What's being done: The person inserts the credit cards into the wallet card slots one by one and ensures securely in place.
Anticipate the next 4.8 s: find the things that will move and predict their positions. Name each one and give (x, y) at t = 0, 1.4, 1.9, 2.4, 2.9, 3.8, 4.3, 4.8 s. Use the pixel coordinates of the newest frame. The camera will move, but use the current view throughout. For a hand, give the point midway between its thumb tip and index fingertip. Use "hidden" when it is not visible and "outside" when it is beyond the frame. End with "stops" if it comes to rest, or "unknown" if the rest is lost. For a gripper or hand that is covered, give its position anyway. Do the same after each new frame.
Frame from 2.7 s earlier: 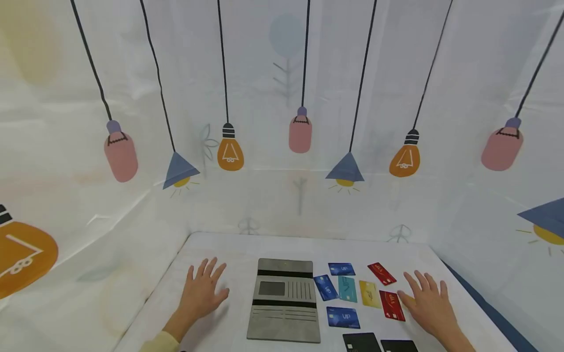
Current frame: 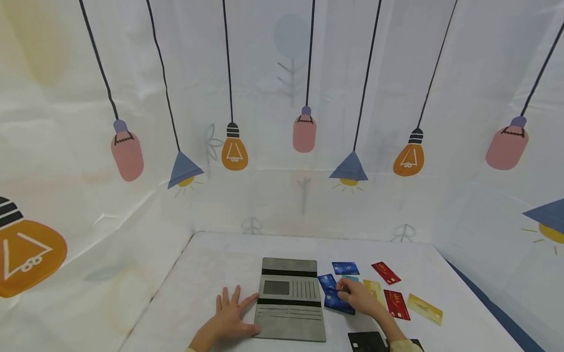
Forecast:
blue credit card: (339, 302) (303, 289) (291, 294) (279, 297) (273, 298) stops
right hand: (340, 297) (304, 286) (290, 291) (278, 294) (272, 295) stops

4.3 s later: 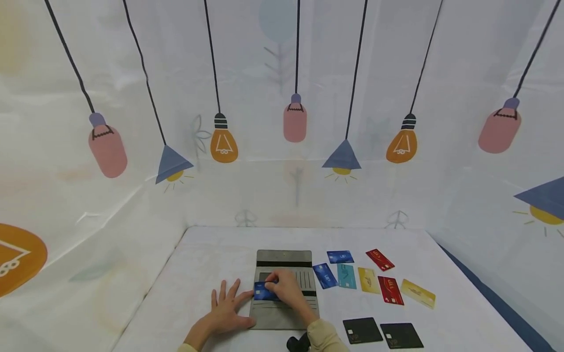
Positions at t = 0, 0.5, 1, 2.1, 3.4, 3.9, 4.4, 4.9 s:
right hand: (265, 289) (266, 288) (267, 288) (267, 301) (267, 310) (266, 311) (267, 310) (280, 293)

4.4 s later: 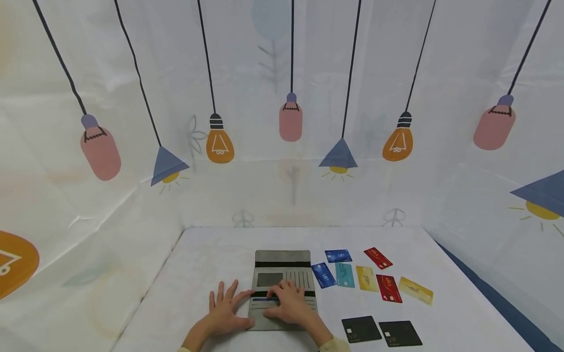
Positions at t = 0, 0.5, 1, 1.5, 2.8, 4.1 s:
blue credit card: (323, 275) (323, 275) (318, 270) (321, 271) (323, 266) (289, 275)
right hand: (265, 311) (279, 294) (311, 271) (327, 276) (330, 266) (291, 275)

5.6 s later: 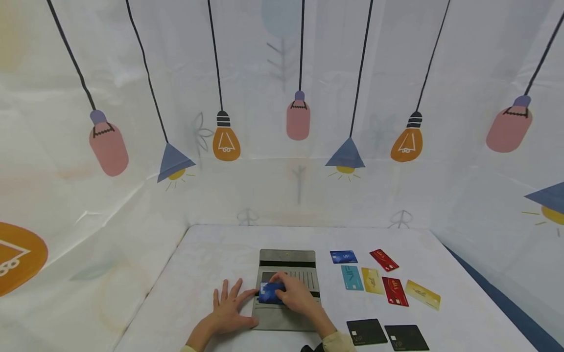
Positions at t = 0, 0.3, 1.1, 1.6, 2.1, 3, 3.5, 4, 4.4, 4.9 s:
right hand: (273, 292) (271, 293) (272, 293) (272, 292) (271, 294) (272, 298) (269, 303) (261, 315) stops

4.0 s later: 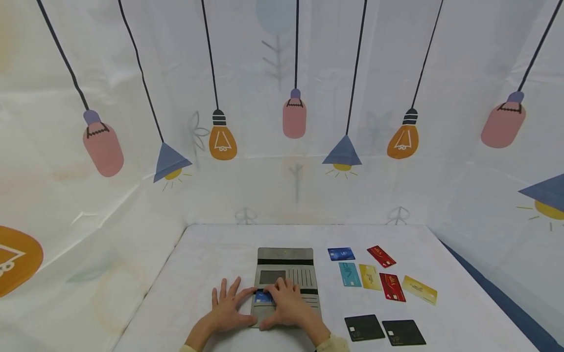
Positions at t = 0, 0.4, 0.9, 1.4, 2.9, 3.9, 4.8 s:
right hand: (260, 313) (260, 314) (260, 316) (259, 317) (298, 268) (335, 254) (341, 257)

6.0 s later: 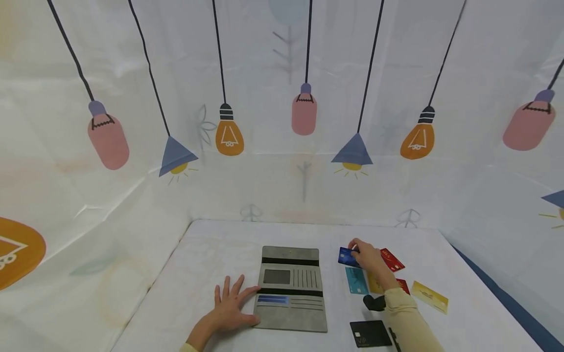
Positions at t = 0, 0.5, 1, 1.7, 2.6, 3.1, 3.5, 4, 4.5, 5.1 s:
blue credit card: (351, 257) (342, 255) (320, 262) (291, 277) (274, 294) stops
right hand: (353, 254) (343, 252) (320, 257) (291, 273) (271, 289) stops

